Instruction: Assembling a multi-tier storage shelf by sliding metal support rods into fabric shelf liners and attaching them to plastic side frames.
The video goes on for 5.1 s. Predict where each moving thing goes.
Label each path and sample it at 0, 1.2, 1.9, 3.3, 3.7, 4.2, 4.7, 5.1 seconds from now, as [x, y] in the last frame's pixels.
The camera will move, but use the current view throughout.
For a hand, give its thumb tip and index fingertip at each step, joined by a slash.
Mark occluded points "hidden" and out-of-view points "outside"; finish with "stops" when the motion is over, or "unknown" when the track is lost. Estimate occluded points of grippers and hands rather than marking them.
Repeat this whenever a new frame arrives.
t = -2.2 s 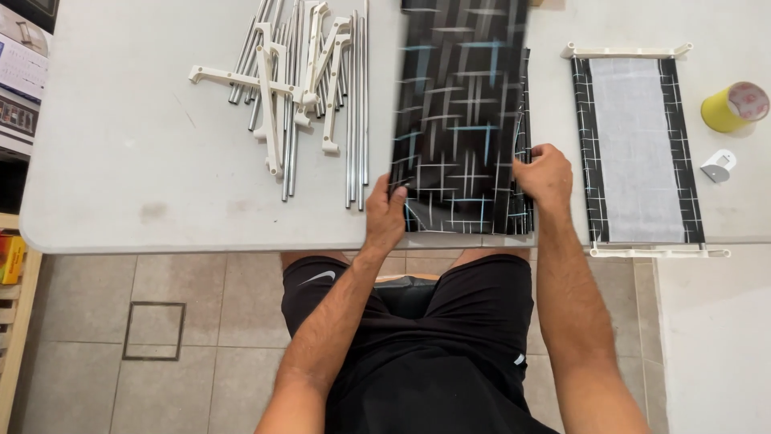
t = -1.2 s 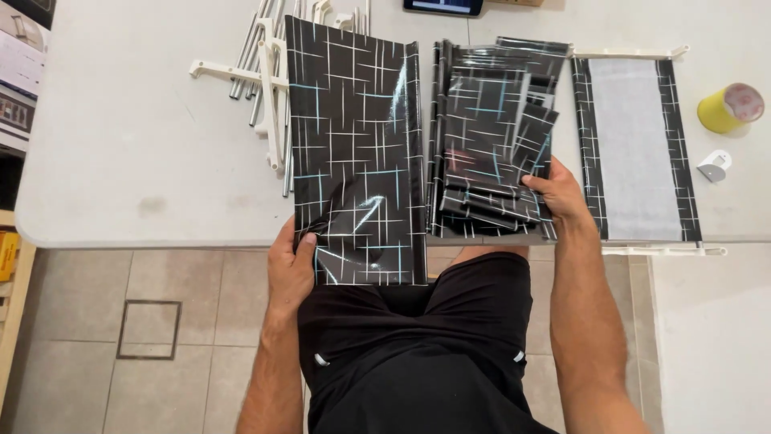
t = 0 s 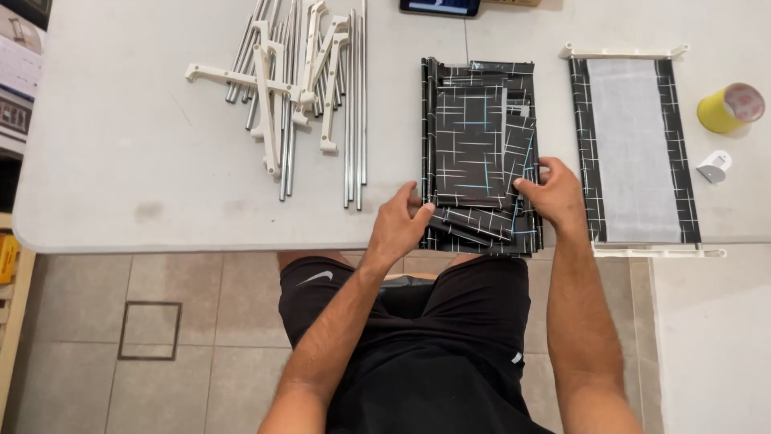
black patterned fabric liner with gray underside: [632, 149] [632, 149] [640, 151] [255, 326] [257, 359] [255, 356] [284, 367] [312, 361]
white plastic side frame: [658, 252] [658, 252] [682, 258] [399, 304] [409, 315] [421, 326] [409, 302] [356, 282]
white plastic side frame: [624, 53] [624, 53] [616, 58] [130, 325] [128, 407] [129, 386] [158, 376] [152, 377]
left hand: [433, 205]/[415, 184] [435, 209]/[426, 178] [441, 218]/[439, 184] [381, 292]/[365, 300] [402, 305]/[375, 320] [411, 323]/[389, 323] [395, 313]/[372, 308] [293, 225]/[303, 254]
right hand: [515, 182]/[535, 164] [641, 208]/[651, 225] [647, 248]/[659, 251] [411, 347]/[390, 275] [405, 338]/[398, 300] [393, 347]/[418, 320] [398, 341]/[381, 265] [437, 368]/[401, 336]

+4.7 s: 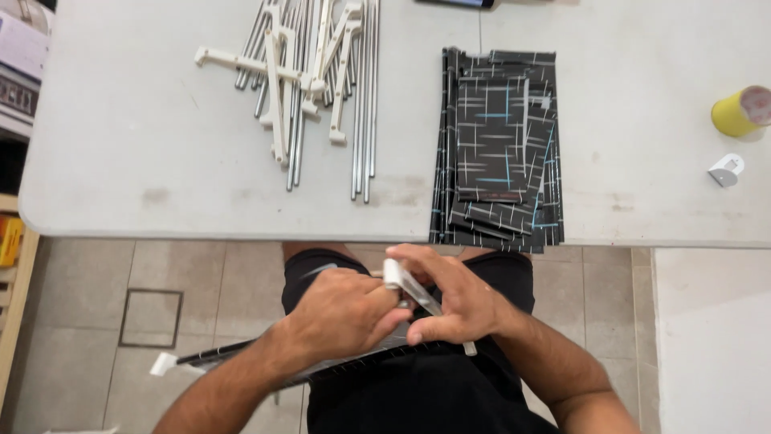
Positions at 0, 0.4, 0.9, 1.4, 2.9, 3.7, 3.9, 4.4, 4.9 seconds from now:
black patterned fabric liner with gray underside: [295, 362] [324, 357] [352, 394] [300, 379] [282, 352] [279, 346] [277, 346] [277, 348] [239, 354]
white plastic side frame: [424, 301] [374, 279] [418, 327] [443, 337] [431, 315] [439, 316] [439, 318] [441, 319] [512, 303]
white plastic side frame: [169, 365] [163, 366] [156, 367] [148, 367] [147, 365] [155, 353] [155, 352] [152, 355] [89, 369]
left hand: [405, 311]/[382, 305] [306, 219]/[314, 249] [404, 304]/[394, 317] [411, 322]/[388, 320] [414, 328]/[402, 316] [427, 321]/[414, 313] [427, 324]/[415, 314] [428, 325]/[416, 316] [391, 318]/[363, 315]
right hand: [410, 340]/[395, 263] [452, 370]/[416, 335] [399, 351]/[382, 320] [392, 320]/[420, 308] [393, 336]/[427, 315] [401, 333]/[437, 311] [402, 336]/[439, 313] [400, 334]/[441, 316] [453, 287]/[490, 279]

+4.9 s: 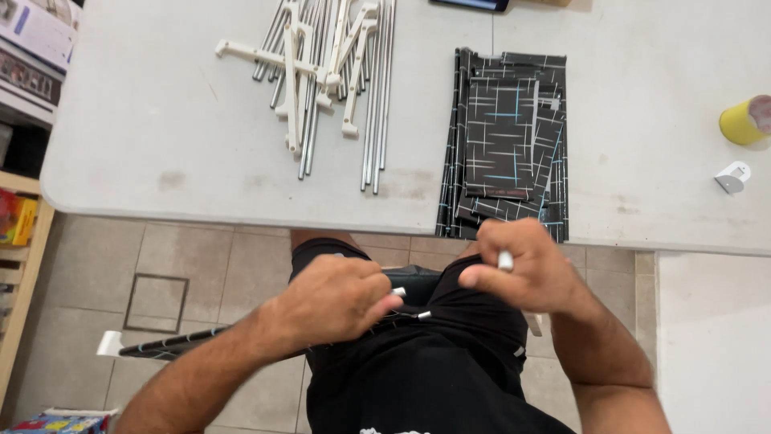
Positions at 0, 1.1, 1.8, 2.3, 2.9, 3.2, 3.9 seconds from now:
black patterned fabric liner with gray underside: [253, 335] [253, 355] [370, 295] [436, 264] [521, 209] [516, 164] [496, 158]
white plastic side frame: [518, 289] [346, 87] stops
white plastic side frame: [110, 345] [115, 390] [218, 327] [262, 326] [158, 323] [128, 344] [276, 251]
metal support rod: hidden hidden hidden [261, 285] [257, 237] [262, 262] [372, 217]
metal support rod: hidden hidden hidden [329, 344] [320, 339] [294, 376] [413, 320]
left hand: [399, 307]/[371, 305] [361, 315]/[334, 320] [312, 314]/[299, 294] [252, 296]/[244, 264] [158, 324]/[181, 325] [127, 342]/[151, 348] [276, 260]/[292, 264]
right hand: [459, 277]/[496, 270] [348, 141]/[350, 114] [435, 254]/[429, 253] [521, 226]/[520, 222] [609, 155]/[615, 137] [579, 107]/[579, 81] [454, 232]/[451, 223]

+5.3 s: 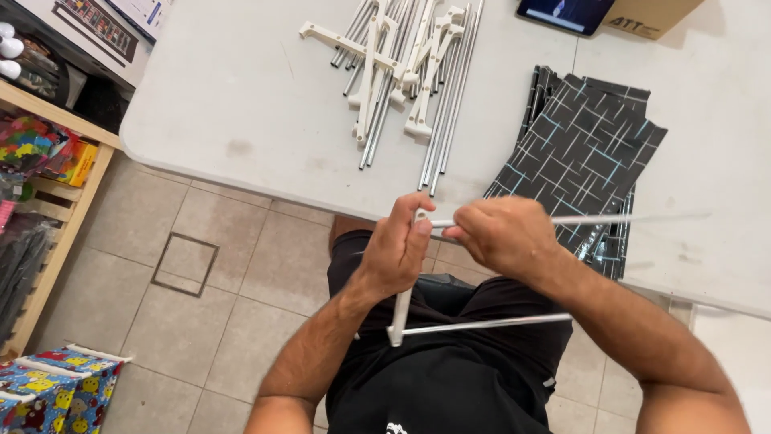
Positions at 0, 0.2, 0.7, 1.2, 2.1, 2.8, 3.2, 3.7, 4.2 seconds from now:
white plastic side frame: [407, 282] [387, 274] [285, 295] [295, 317] [328, 250] [392, 138] [394, 139] [371, 137] [333, 134]
metal support rod: [548, 221] [536, 230] [529, 150] [409, 109] [382, 123] stops
metal support rod: [488, 323] [466, 306] [433, 309] [431, 361] [464, 250] [515, 242] [510, 244] [505, 237] [495, 212]
left hand: [424, 223]/[434, 213] [406, 226]/[416, 212] [256, 229]/[265, 220] [286, 251]/[297, 243] [290, 185]/[299, 168] [387, 215]/[395, 226] [383, 213]/[382, 215] [370, 214]/[371, 217] [348, 208]/[357, 207]
right hand: [450, 232]/[470, 235] [438, 223]/[456, 240] [445, 189]/[453, 190] [393, 156]/[391, 156] [447, 280]/[457, 273] [456, 243]/[467, 243] [441, 234]/[452, 240] [449, 235]/[457, 244] [446, 223]/[454, 219]

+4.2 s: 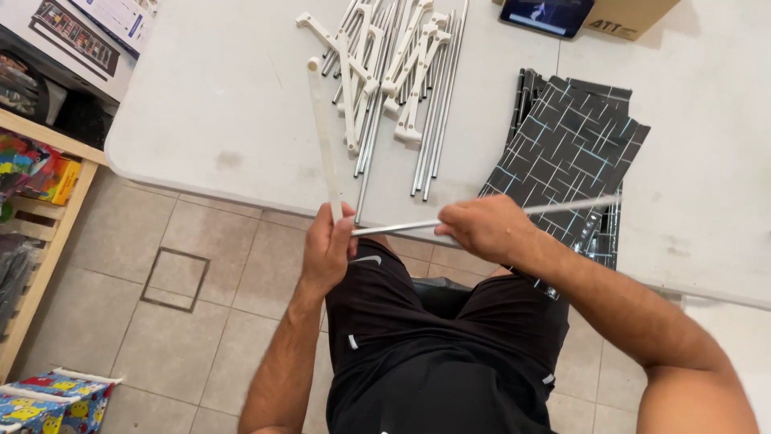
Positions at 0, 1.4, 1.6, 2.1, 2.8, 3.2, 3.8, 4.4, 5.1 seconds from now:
stack of black patterned fabric liners: [564, 171] [564, 171] [564, 171] [564, 171] [566, 175] [560, 168] [669, 182] [553, 188] [550, 178]
black patterned fabric liner with gray underside: [557, 181] [557, 181] [557, 181] [557, 181] [467, 124] [437, 141] [515, 191] hidden hidden
white plastic side frame: [325, 145] [333, 126] [355, 79] [372, 78] stops
metal support rod: [488, 216] [385, 109] stops
left hand: [343, 218]/[352, 216] [339, 181]/[330, 167] [357, 137]/[344, 115] [468, 204]/[465, 171] [402, 194]/[395, 180] [380, 208]/[375, 193] [462, 221]/[455, 191] [508, 200]/[490, 170] [527, 246]/[532, 199]
right hand: [441, 228]/[448, 225] [412, 156]/[408, 136] [483, 200]/[490, 180] [575, 236]/[600, 229] [566, 203]/[618, 201] [576, 207]/[592, 201] [676, 229]/[697, 197] [582, 210]/[617, 196] [577, 197]/[596, 182]

